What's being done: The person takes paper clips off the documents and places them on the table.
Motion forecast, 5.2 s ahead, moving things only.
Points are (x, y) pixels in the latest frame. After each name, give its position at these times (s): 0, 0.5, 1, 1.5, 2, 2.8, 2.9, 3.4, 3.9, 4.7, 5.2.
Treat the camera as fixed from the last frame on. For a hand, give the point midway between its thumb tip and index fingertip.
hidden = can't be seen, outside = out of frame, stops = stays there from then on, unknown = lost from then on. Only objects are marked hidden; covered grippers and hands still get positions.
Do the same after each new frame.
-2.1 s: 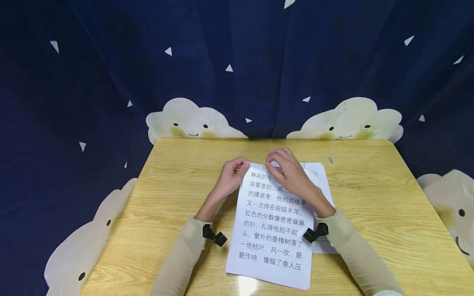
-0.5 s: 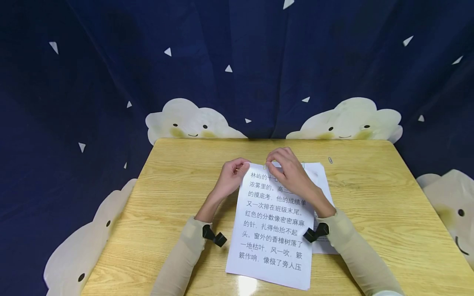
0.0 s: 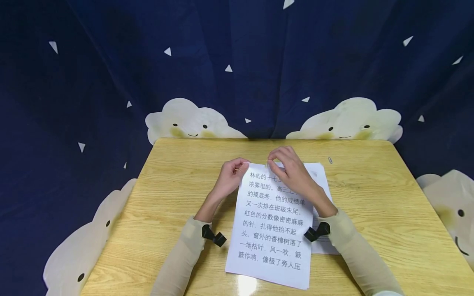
document with large Chinese text: (273, 220) (273, 220) (273, 220) (273, 220) (272, 219) (270, 217) (271, 217) (269, 215) (267, 213) stops
yellow paper clip: (268, 164) (270, 163) (271, 162) (274, 161) (276, 159) (283, 153) (284, 153) (287, 151) (290, 151) (295, 148) (299, 148)
left hand: (252, 165) (252, 165) (252, 165) (251, 165) (250, 165) (248, 164) (248, 164) (246, 162) (244, 162) stops
right hand: (270, 162) (272, 160) (274, 160) (276, 159) (279, 158) (287, 154) (288, 153) (290, 152) (292, 150) (298, 149) (302, 148)

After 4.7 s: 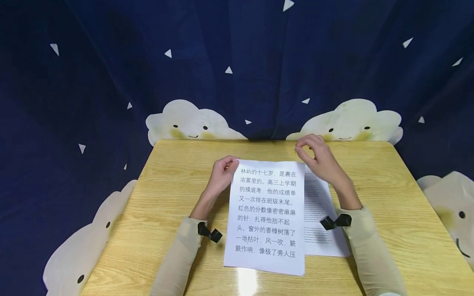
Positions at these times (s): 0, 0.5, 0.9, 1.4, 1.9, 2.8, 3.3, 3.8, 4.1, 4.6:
yellow paper clip: (295, 150) (299, 149) (303, 149) (307, 147) (311, 146) (320, 145) (323, 145) (325, 146) (327, 147) (330, 149)
right hand: (298, 150) (302, 149) (306, 148) (311, 147) (315, 146) (323, 143) (326, 143) (328, 144) (330, 145) (333, 147)

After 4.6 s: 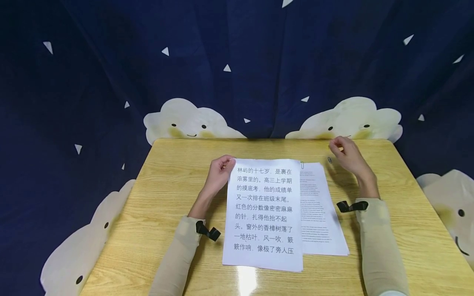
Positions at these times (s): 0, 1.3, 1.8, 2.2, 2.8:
yellow paper clip: (329, 148) (337, 157) (338, 160) stops
right hand: (332, 145) (341, 154) (343, 157) stops

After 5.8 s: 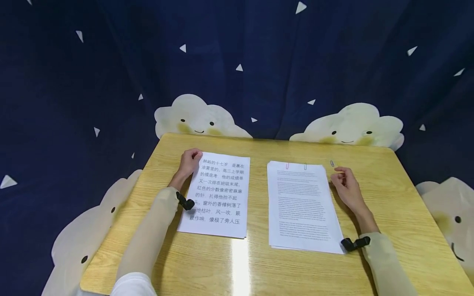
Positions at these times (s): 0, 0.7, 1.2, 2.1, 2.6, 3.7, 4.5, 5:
paper stack with small print: (301, 205) (301, 205) (301, 205) (301, 205) (303, 205) (293, 206) (289, 207) (289, 209)
left hand: (204, 153) (228, 149) (269, 158) (276, 168) (276, 165) (268, 162) stops
right hand: (335, 172) (335, 173) (334, 172) (334, 175) (332, 175) (327, 165) (310, 160) (306, 163)

